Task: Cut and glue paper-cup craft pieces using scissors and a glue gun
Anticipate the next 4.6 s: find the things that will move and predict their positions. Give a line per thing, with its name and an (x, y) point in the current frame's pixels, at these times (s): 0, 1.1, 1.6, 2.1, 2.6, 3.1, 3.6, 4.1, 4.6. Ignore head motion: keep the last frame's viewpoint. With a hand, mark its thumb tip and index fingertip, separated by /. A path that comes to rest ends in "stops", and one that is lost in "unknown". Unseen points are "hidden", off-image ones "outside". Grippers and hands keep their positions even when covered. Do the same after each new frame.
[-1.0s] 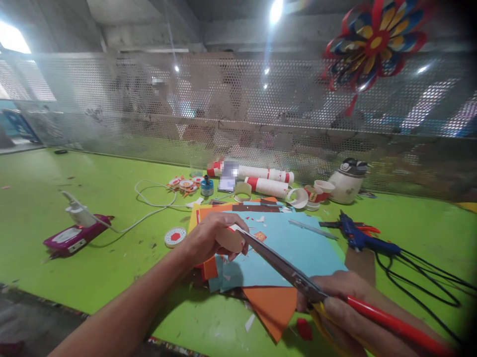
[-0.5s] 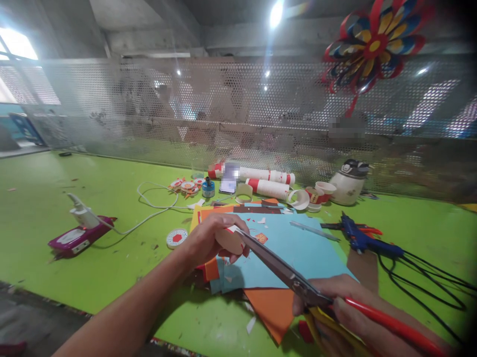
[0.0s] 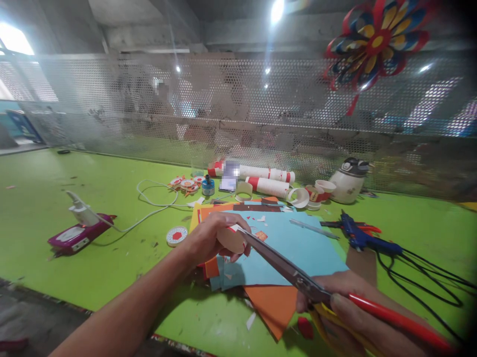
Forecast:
large scissors with red and yellow handles: (316, 293) (308, 286) (310, 286) (311, 286) (308, 276) (307, 283) (305, 267) (294, 271) (296, 272)
round white paper-cup base piece: (232, 239) (242, 215) (240, 216) (238, 217) (239, 212) (244, 216) (239, 208) (240, 211) (242, 213)
left hand: (236, 222)/(247, 238) (238, 219)/(255, 207) (238, 221)/(252, 207) (239, 224)/(252, 209) (235, 225)/(243, 194) (245, 234)/(248, 203) (247, 222)/(245, 193) (244, 225)/(245, 199) (244, 227)/(243, 195)
right hand: (328, 297)/(302, 311) (304, 302)/(290, 298) unknown

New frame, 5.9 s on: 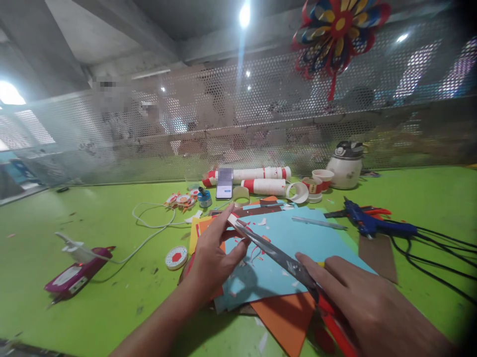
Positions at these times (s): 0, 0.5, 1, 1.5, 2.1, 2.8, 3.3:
right hand: (323, 288)/(298, 258) (319, 293)/(297, 263) (316, 292)/(295, 262) (319, 293)/(296, 264) (319, 289)/(298, 269) (320, 293)/(296, 265) (326, 293)/(298, 272)

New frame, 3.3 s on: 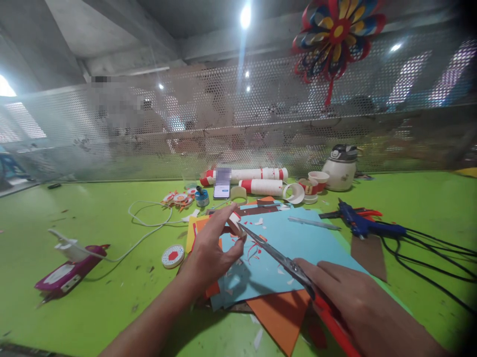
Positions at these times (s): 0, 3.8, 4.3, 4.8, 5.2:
large scissors with red and yellow handles: (303, 278) hidden hidden (318, 288) (313, 284)
round white paper-cup base piece: (236, 224) (233, 231) (233, 231) (232, 231) (228, 230)
left hand: (239, 237)/(239, 206) (228, 244)/(243, 216) (227, 244)/(242, 217) (231, 245)/(243, 218) (224, 234)/(239, 212)

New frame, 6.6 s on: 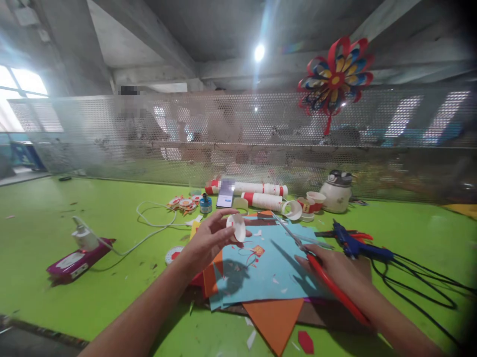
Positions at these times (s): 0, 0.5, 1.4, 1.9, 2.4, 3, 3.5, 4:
large scissors with red and yellow handles: (306, 258) (306, 244) (281, 222) (266, 244) (272, 265) (265, 274) stops
round white paper-cup base piece: (236, 228) (241, 231) (264, 247) (250, 256) (224, 223) (224, 228) stops
left hand: (236, 230)/(239, 214) (239, 241)/(245, 214) (257, 252)/(263, 224) (243, 244)/(255, 239) (218, 218)/(227, 209) (222, 221)/(232, 213) stops

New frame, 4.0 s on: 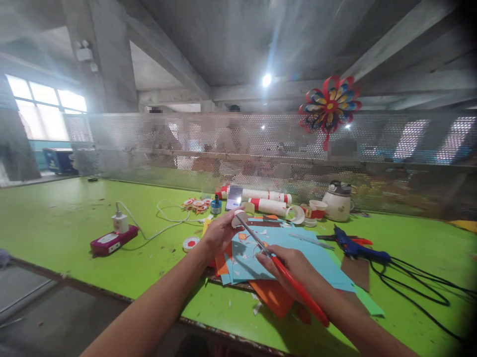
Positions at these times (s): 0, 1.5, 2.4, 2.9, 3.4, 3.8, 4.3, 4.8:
right hand: (258, 256)/(263, 266) (258, 258)/(270, 273) (267, 251)/(265, 271) (267, 249)/(259, 260) (267, 248)/(259, 260) (265, 251)/(264, 270) (263, 255)/(258, 265) (265, 252)/(265, 270)

